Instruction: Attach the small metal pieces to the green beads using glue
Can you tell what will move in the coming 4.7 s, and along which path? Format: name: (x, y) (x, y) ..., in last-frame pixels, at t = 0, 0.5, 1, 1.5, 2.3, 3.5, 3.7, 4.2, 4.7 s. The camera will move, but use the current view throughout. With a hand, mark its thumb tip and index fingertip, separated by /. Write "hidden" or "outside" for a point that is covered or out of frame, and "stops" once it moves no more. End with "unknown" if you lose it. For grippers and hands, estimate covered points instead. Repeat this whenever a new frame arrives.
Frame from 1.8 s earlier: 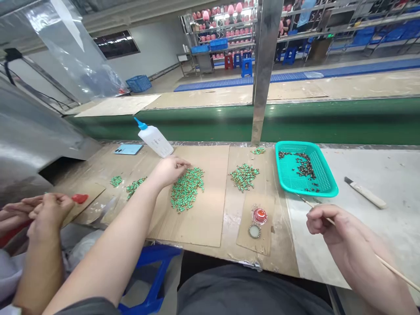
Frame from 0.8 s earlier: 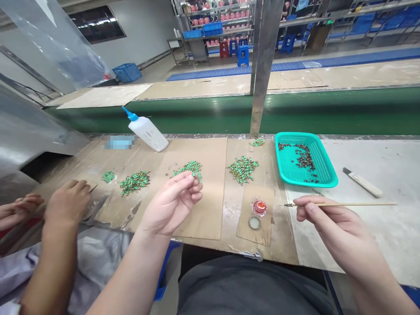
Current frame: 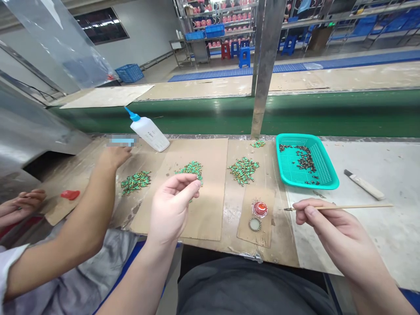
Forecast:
thin wooden glue brush: (338, 207) (331, 206) (335, 207) (339, 210) (335, 205) (301, 197) (301, 197) (300, 198) (309, 200)
small green bead: (201, 182) (223, 174) (228, 158) hidden hidden hidden hidden hidden hidden
small green bead: hidden hidden hidden hidden (204, 174) (245, 214) (245, 214) (248, 216) (250, 216)
left hand: (204, 183)/(194, 179) (226, 172)/(221, 175) (226, 157)/(222, 156) (195, 158)/(193, 157) (211, 177)/(204, 173) (247, 213)/(242, 219) (248, 212)/(243, 223) (253, 216)/(246, 227) (256, 215)/(252, 223)
right hand: (303, 204)/(296, 219) (303, 202)/(290, 210) (304, 202)/(292, 209) (306, 206)/(295, 213) (302, 200)/(294, 206) (283, 197)/(283, 200) (283, 196)/(286, 201) (280, 198)/(285, 201) (287, 201)/(291, 204)

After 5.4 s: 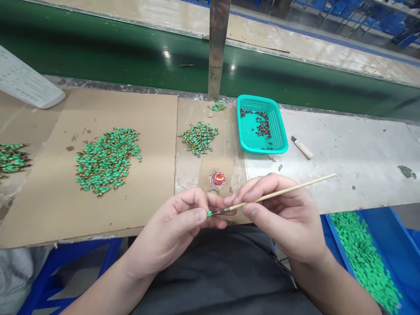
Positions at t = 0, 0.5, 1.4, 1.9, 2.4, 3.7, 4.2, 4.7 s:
thin wooden glue brush: (274, 194) (278, 196) (290, 201) (292, 201) (291, 201) (260, 122) (256, 124) (264, 211)
small green bead: (209, 214) (209, 216) (208, 222) (208, 222) (208, 221) (189, 202) (191, 202) (212, 212)
left hand: (217, 210)/(207, 219) (215, 212)/(209, 220) (212, 217)/(211, 225) (212, 218)/(212, 225) (212, 218)/(211, 227) (193, 195)/(185, 205) (197, 196)/(191, 207) (216, 209)/(211, 222)
right hand: (240, 207)/(246, 205) (239, 211)/(245, 210) (239, 221)/(248, 218) (237, 221)/(247, 220) (237, 220)/(247, 220) (249, 128)/(251, 126) (247, 127)/(248, 128) (221, 211)/(221, 215)

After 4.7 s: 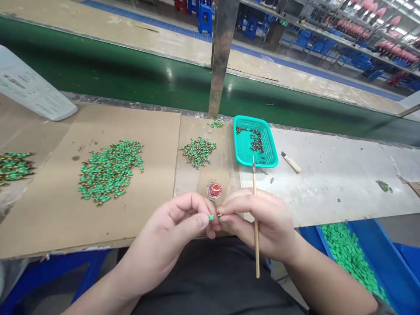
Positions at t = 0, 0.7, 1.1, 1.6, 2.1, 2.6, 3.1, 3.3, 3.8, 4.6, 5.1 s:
thin wooden glue brush: (255, 217) (254, 222) (253, 224) (251, 221) (254, 222) (250, 221) (259, 228) (260, 228) (255, 228) (259, 217) (278, 223)
small green bead: (211, 218) (213, 219) (213, 219) (213, 216) (215, 219) (215, 217) (217, 222) (217, 223) (216, 223) (214, 200) hidden
small bronze metal cap: (219, 214) (216, 218) (217, 219) (217, 217) (218, 220) (217, 218) (220, 222) (221, 222) (218, 223) hidden hidden
left hand: (215, 215)/(210, 228) (219, 215)/(213, 228) (219, 215)/(212, 232) (215, 211)/(212, 227) (215, 214)/(212, 233) (217, 211)/(214, 233) (204, 225)/(214, 231) (202, 228)/(215, 230) (204, 226)/(218, 230) (203, 197)/(209, 204) (179, 140)/(175, 132)
right hand: (219, 217)/(219, 221) (221, 220)/(217, 227) (223, 222)/(215, 228) (220, 220)/(215, 221) (221, 222)/(219, 230) (224, 218)/(218, 231) (220, 223)/(222, 227) (218, 225)/(222, 229) (217, 226)/(220, 230) (228, 207)/(228, 212) (248, 204)/(243, 210)

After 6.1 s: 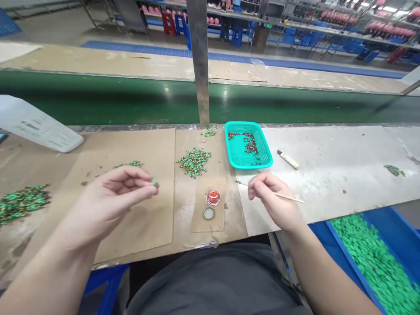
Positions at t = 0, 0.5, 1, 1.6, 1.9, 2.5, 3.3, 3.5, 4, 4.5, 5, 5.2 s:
thin wooden glue brush: (270, 192) (246, 182) (244, 185) (251, 188) (251, 205) (253, 209) (259, 210) (259, 212) (261, 211) (308, 170) (251, 143) (248, 145)
small green bead: (156, 185) (191, 210) (193, 212) (194, 215) (198, 224) (198, 227) (198, 234) (198, 233) (198, 234) (188, 228) (182, 228) (183, 227)
left hand: (162, 185)/(146, 185) (198, 211)/(189, 219) (194, 211)/(191, 218) (202, 212)/(194, 223) (205, 224)/(197, 231) (204, 227)/(200, 233) (203, 229)/(199, 237) (204, 229)/(200, 237) (203, 229)/(199, 237) (190, 223)/(186, 231) (184, 220)/(177, 231) (185, 219)/(178, 231)
right hand: (249, 182)/(247, 189) (233, 183)/(237, 189) (230, 187)/(235, 190) (233, 193)/(241, 194) (229, 215)/(235, 213) (228, 223)/(230, 220) (227, 228)/(231, 226) (227, 229)/(232, 227) (223, 232)/(231, 230) (276, 156)/(270, 158) (244, 146)/(246, 147) (241, 152)/(245, 149)

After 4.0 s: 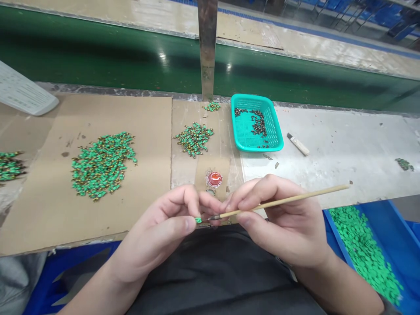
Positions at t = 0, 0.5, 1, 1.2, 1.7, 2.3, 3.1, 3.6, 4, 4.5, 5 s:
thin wooden glue brush: (278, 202) (344, 156) (259, 123) (255, 126) (265, 153) (249, 218) (245, 213) (252, 217) (248, 218) (247, 216) (257, 221)
small green bead: (198, 220) (186, 212) (179, 210) (180, 210) (192, 209) (206, 215) (207, 211) (208, 212) (209, 215) (210, 216) (216, 221)
small bronze metal cap: hidden hidden hidden hidden (240, 152) (211, 212) (211, 211) (213, 211) (212, 215) (213, 216) (220, 221)
left hand: (205, 216)/(200, 224) (189, 207)/(184, 214) (181, 203)/(173, 213) (183, 202)/(175, 213) (197, 207)/(190, 217) (210, 211)/(205, 225) (216, 210)/(205, 225) (214, 209)/(204, 228) (210, 210)/(204, 231) (207, 212)/(207, 230) (197, 226)/(216, 227)
right hand: (229, 221)/(240, 221) (301, 136)/(293, 139) (251, 126)/(253, 128) (246, 133)/(251, 130) (241, 150)/(239, 155) (219, 219)/(213, 221) (217, 215)/(209, 220) (213, 211)/(217, 220) (212, 215)/(216, 222) (213, 216)/(216, 222) (220, 221)/(220, 226)

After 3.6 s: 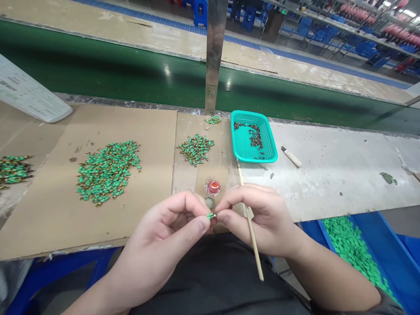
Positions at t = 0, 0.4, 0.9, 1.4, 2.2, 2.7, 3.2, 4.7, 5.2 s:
thin wooden glue brush: (249, 220) (246, 222) (245, 220) (254, 224) (252, 228) (249, 227) (245, 210) (284, 192) (254, 172)
small green bead: (210, 216) (211, 219) (212, 220) (217, 225) (218, 226) (218, 221) (218, 206) hidden hidden
small bronze metal cap: (215, 215) (214, 219) (214, 220) (220, 225) (221, 226) (220, 222) (220, 206) hidden hidden
small green bead: hidden hidden hidden hidden hidden hidden hidden (143, 165) (183, 196)
left hand: (216, 213)/(205, 231) (212, 214)/(206, 234) (209, 216)/(208, 233) (198, 231)/(217, 231) (199, 230)/(221, 234) (203, 225)/(223, 233) (208, 206)/(218, 213) (150, 169)/(150, 165) (194, 199)/(180, 201)
right hand: (215, 215)/(218, 223) (214, 219)/(217, 225) (214, 220)/(216, 226) (221, 224)/(220, 228) (221, 226)/(221, 232) (220, 222)/(222, 229) (222, 205)/(221, 210) (263, 179)/(250, 183) (238, 175)/(234, 178)

